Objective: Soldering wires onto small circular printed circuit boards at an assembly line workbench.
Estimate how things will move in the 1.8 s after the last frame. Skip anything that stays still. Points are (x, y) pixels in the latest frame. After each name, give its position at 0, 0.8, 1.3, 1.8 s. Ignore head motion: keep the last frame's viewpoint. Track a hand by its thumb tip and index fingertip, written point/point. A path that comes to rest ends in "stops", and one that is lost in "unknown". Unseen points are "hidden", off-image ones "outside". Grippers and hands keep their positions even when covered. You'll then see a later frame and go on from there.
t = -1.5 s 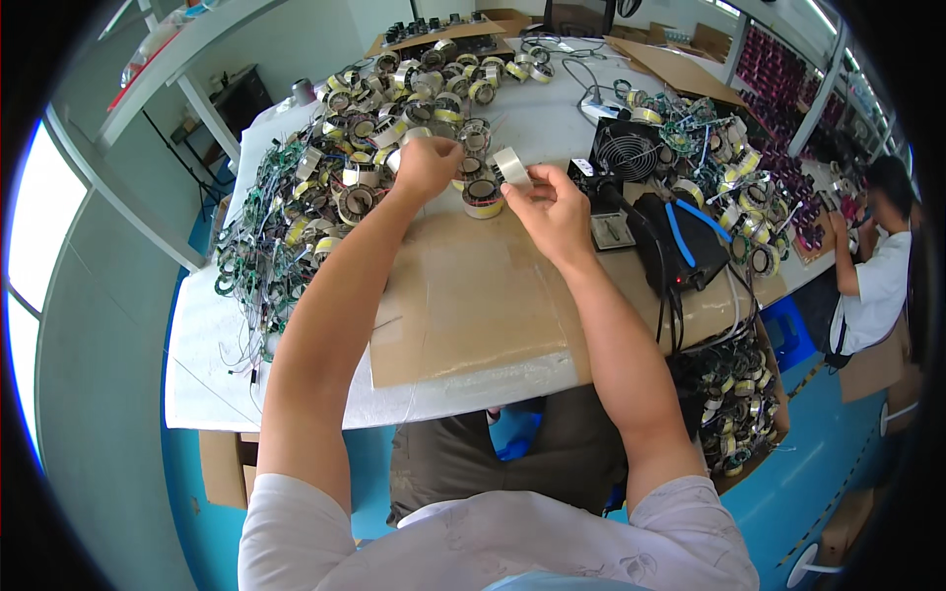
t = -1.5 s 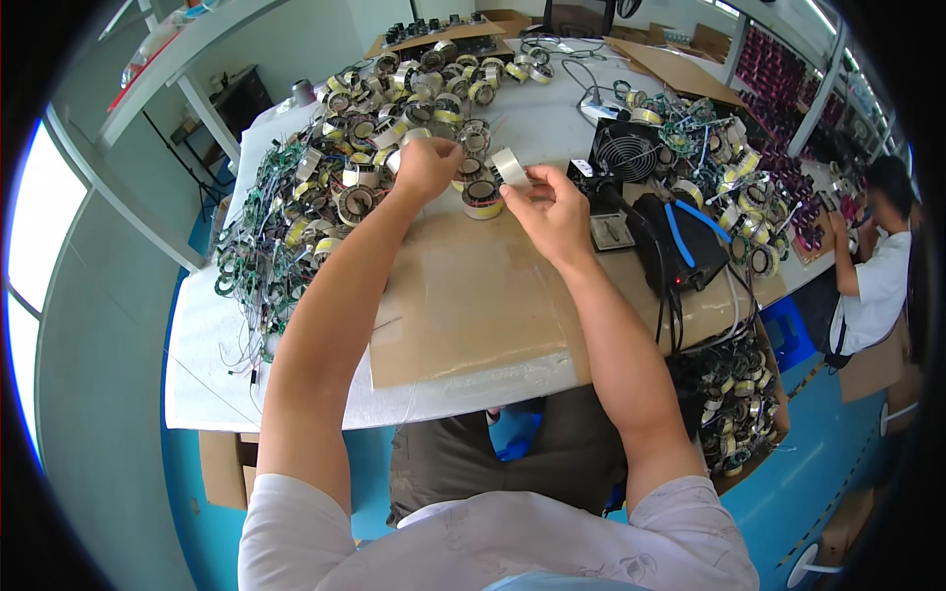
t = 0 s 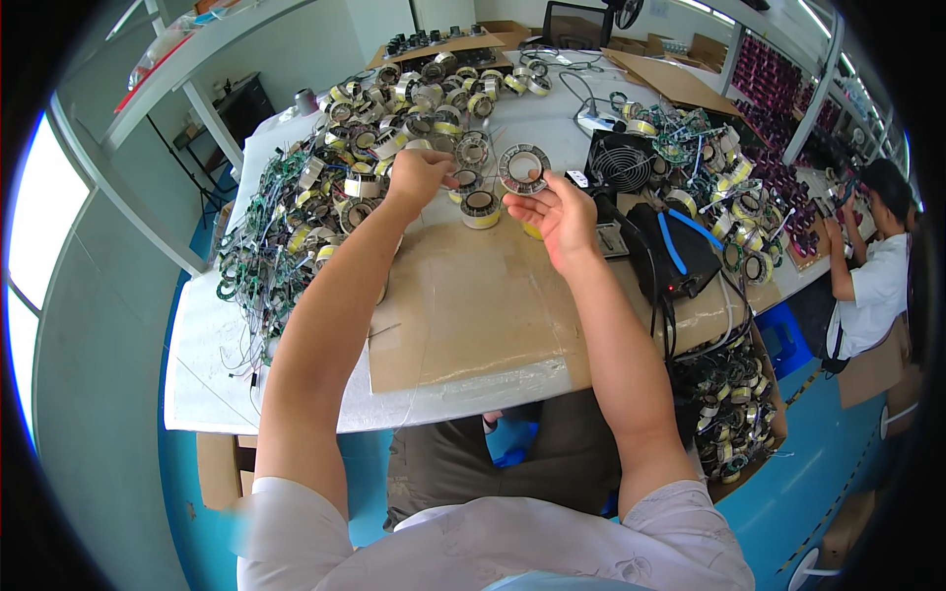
ring-shaped motor stator with yellow tape: (523, 168) (489, 279) (476, 284) (476, 284)
left hand: (453, 164)/(454, 162) (435, 209)/(419, 207) (294, 322)/(282, 309) (221, 246)/(217, 236)
right hand: (547, 173)/(530, 178) (504, 254)/(492, 260) (496, 236)/(488, 238) (489, 313)/(457, 259)

